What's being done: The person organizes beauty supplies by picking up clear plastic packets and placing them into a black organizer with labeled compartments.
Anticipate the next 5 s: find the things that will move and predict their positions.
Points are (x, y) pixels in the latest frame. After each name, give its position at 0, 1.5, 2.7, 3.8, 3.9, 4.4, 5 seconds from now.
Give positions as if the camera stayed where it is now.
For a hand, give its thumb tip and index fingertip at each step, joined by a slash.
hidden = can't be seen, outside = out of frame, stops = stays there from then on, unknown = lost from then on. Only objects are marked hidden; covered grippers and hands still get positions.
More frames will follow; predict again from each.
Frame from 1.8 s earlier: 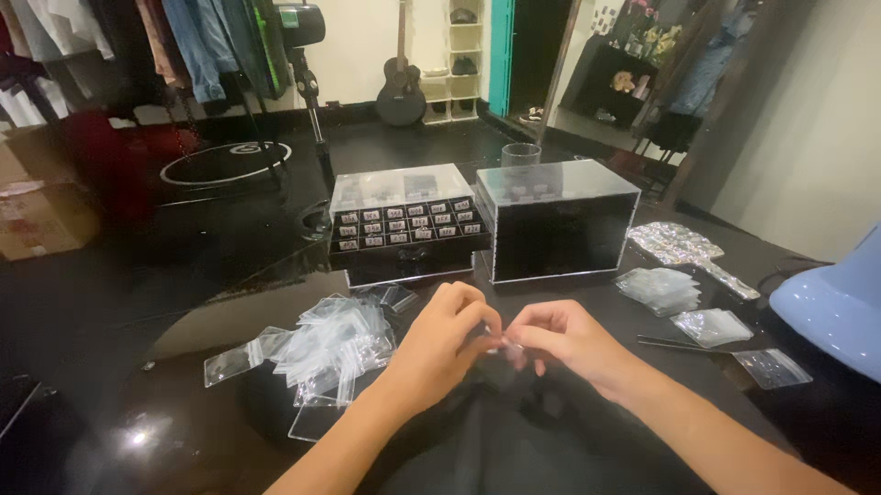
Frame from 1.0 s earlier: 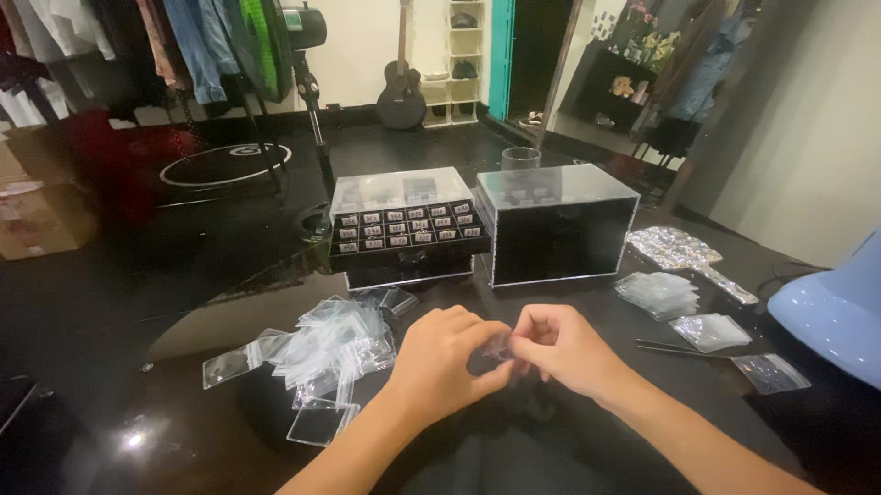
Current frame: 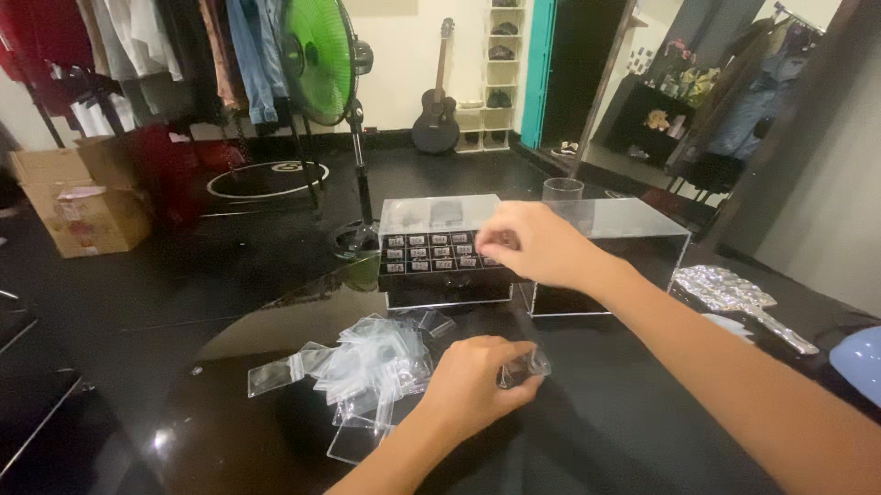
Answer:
small clear zip bag: (524, 366) (529, 371) (550, 402) (555, 410) (556, 411) (550, 398) (546, 397)
left hand: (536, 379)/(534, 352) (549, 383)/(543, 371) (548, 369)/(543, 386) (556, 378)/(549, 391) (556, 379)/(546, 391) (545, 370)/(536, 383) (548, 367)/(548, 377)
right hand: (484, 250)/(483, 257) (558, 359)/(563, 366) (563, 377)/(562, 386) (561, 381)/(565, 393) (559, 381)/(566, 394) (563, 376)/(568, 388) (563, 372)/(568, 384)

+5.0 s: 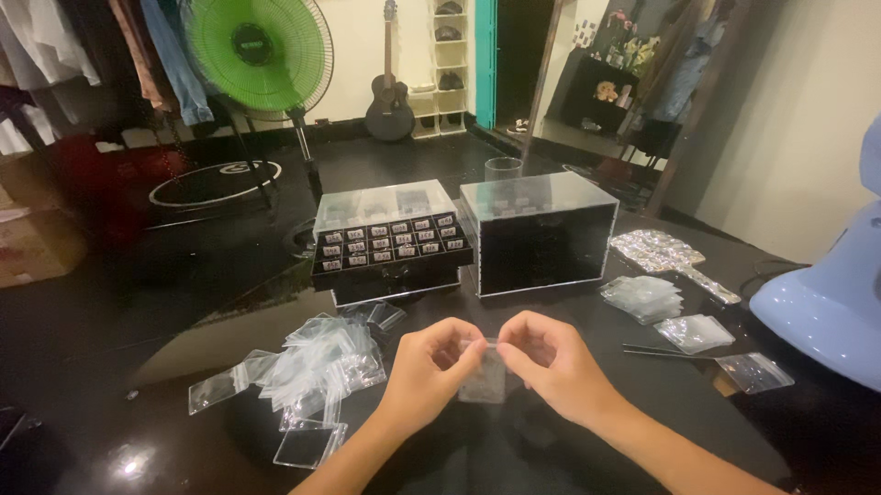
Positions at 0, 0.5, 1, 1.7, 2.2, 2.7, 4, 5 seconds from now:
small clear zip bag: (483, 373) (483, 377) (486, 369) (487, 380) (483, 381) (504, 363) (483, 358) (513, 316)
left hand: (483, 344)/(484, 353) (488, 350)/(484, 360) (482, 336)/(484, 356) (479, 353)/(481, 371) (488, 353)/(480, 362) (494, 367)/(501, 364) (485, 347)/(480, 360) (487, 343)/(494, 342)
right hand: (499, 346)/(504, 358) (498, 352)/(499, 360) (503, 339)/(508, 354) (492, 356)/(499, 367) (495, 354)/(493, 361) (508, 338)/(506, 340) (497, 345)/(497, 355) (541, 308)/(532, 312)

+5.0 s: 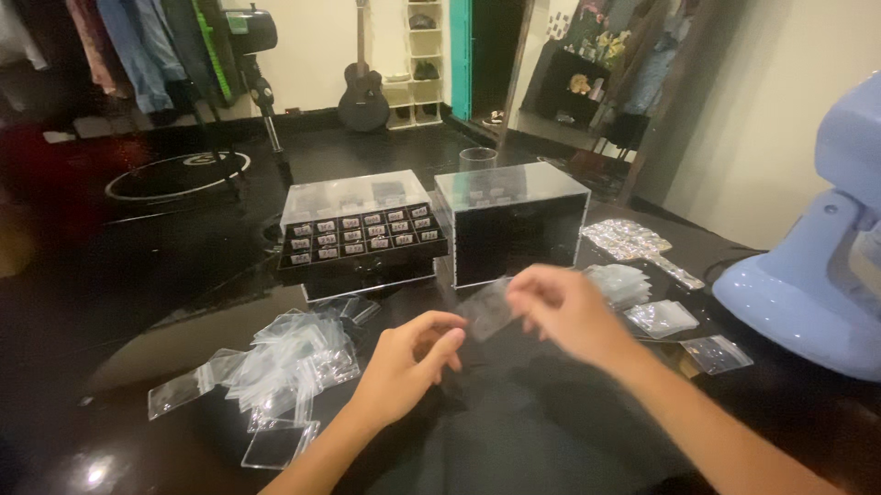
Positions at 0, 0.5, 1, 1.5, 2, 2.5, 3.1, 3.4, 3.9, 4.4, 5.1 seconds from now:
small clear zip bag: (487, 308) (614, 276) (602, 282) hidden hidden hidden hidden hidden hidden hidden hidden
small clear zip bag: hidden hidden hidden hidden hidden hidden (444, 369) (445, 372) (456, 349) stops
left hand: (461, 335)/(469, 335) (458, 347)/(466, 354) (474, 373)/(463, 391) (439, 352)/(411, 383) (416, 330)/(389, 359) (387, 307)/(392, 336) (450, 347)/(455, 341) (459, 348)/(454, 347) (480, 379)/(463, 323) (477, 379)/(464, 330) (469, 373)/(463, 334)
right hand: (515, 299)/(506, 303) (627, 258)/(633, 258) (619, 248)/(618, 252) (349, 350)/(333, 342) (325, 344)/(334, 344) (402, 324)/(395, 319) (461, 341)/(457, 357) (462, 344)/(462, 354) (472, 337)/(477, 349) (472, 350)/(470, 349) (478, 347)/(474, 349)

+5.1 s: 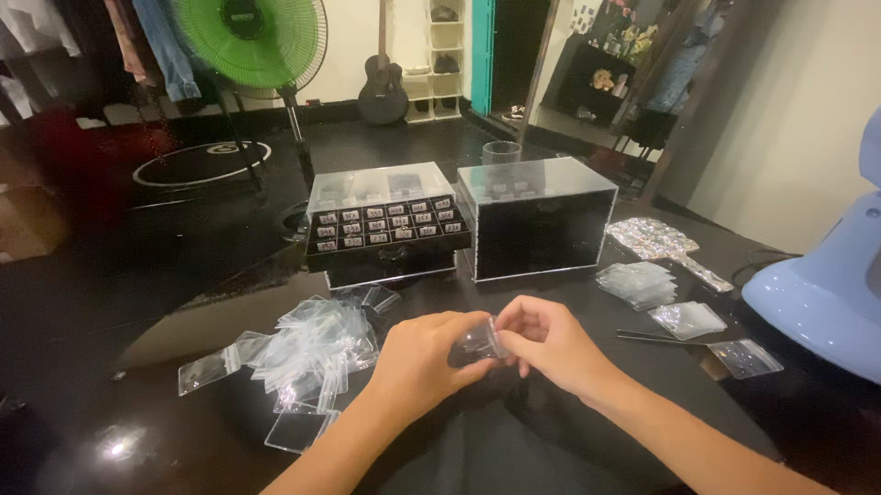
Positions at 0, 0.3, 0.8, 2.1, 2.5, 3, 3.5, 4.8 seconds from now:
small clear zip bag: (478, 342) (479, 343) (473, 328) (462, 321) (468, 333) (485, 343) (499, 371) (494, 351)
left hand: (491, 362)/(487, 323) (490, 359)/(485, 322) (481, 342)/(473, 316) (476, 333)/(466, 309) (488, 344)/(478, 327) (487, 343)/(481, 346) (492, 341)/(485, 356) (482, 327)/(478, 337)
right hand: (500, 337)/(497, 339) (499, 335)/(502, 339) (498, 266)/(493, 272) (429, 222)/(434, 228) (492, 316)/(487, 325) (494, 336)/(494, 339) (497, 337)/(500, 347) (499, 324)/(504, 335)

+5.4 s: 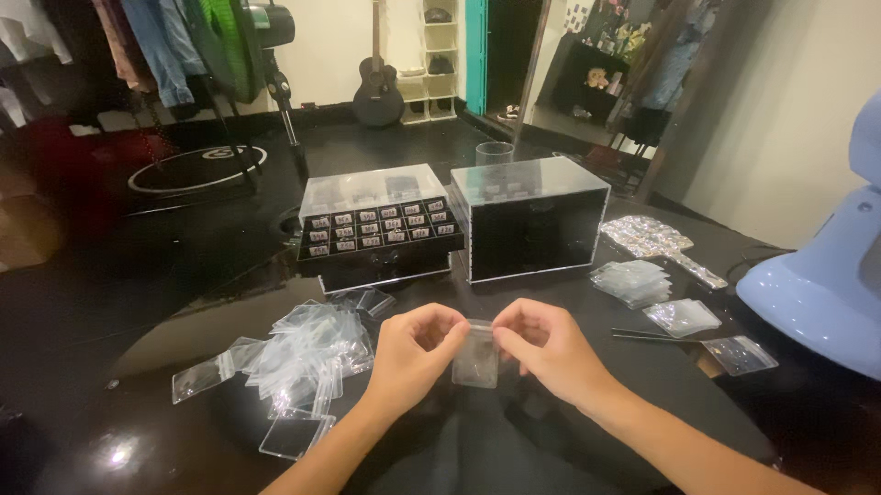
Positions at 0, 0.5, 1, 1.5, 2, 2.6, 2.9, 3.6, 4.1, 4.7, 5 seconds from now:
small clear zip bag: (476, 355) (477, 365) (478, 377) (480, 373) (471, 368) (471, 370) (471, 371) (477, 383) (479, 383) (474, 375) (469, 362)
left hand: (466, 325)/(467, 338) (472, 334)/(475, 345) (483, 340)/(480, 347) (486, 339)/(484, 347) (474, 334)/(475, 343) (475, 340)/(474, 342) (474, 339)/(474, 341) (482, 352)/(473, 359) (485, 345)/(476, 357) (482, 341)/(478, 352) (473, 333)/(471, 334)
right hand: (496, 332)/(496, 343) (493, 344)/(498, 359) (490, 351)/(494, 367) (497, 344)/(484, 356) (491, 347)/(486, 363) (495, 352)/(482, 351) (498, 358)/(484, 357) (494, 357)/(502, 368) (490, 351)/(496, 366) (490, 349)/(487, 364) (494, 347)/(489, 362)

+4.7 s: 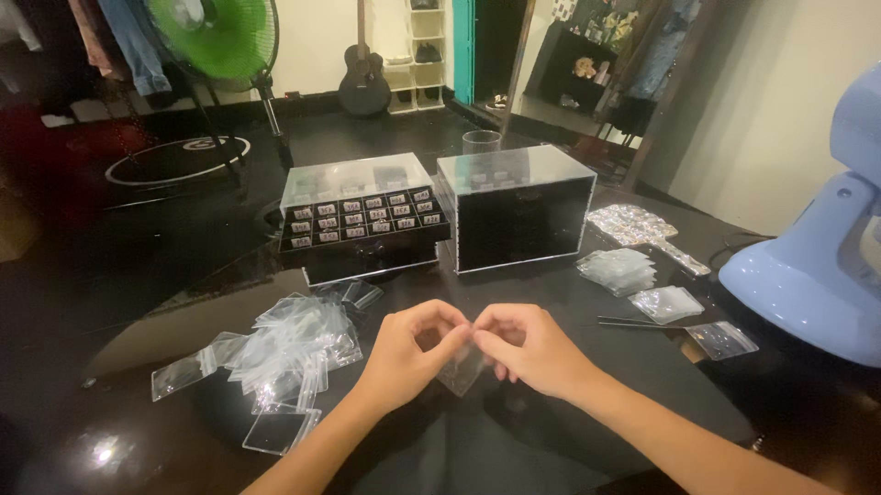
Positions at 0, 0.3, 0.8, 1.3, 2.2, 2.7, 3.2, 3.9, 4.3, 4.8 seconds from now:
small clear zip bag: (461, 364) (456, 351) (457, 361) (461, 364) (473, 334) (481, 328) (545, 277) (611, 262) (621, 265) hidden
left hand: (469, 330)/(465, 341) (460, 322)/(458, 323) (467, 331)/(467, 335) (463, 330)/(457, 349) (478, 343)/(482, 328) (471, 340)/(483, 324) (452, 327)/(469, 321) (461, 334)/(475, 339) (451, 329)/(431, 353) (335, 313)/(317, 309)
right hand: (477, 337)/(474, 353) (481, 335)/(476, 351) (476, 338)/(468, 337) (479, 339)/(480, 349) (484, 309)/(491, 324) (494, 308)/(495, 311) (558, 259)/(564, 267) (628, 249)/(635, 254) (509, 299)/(515, 307) (494, 332)/(497, 343)

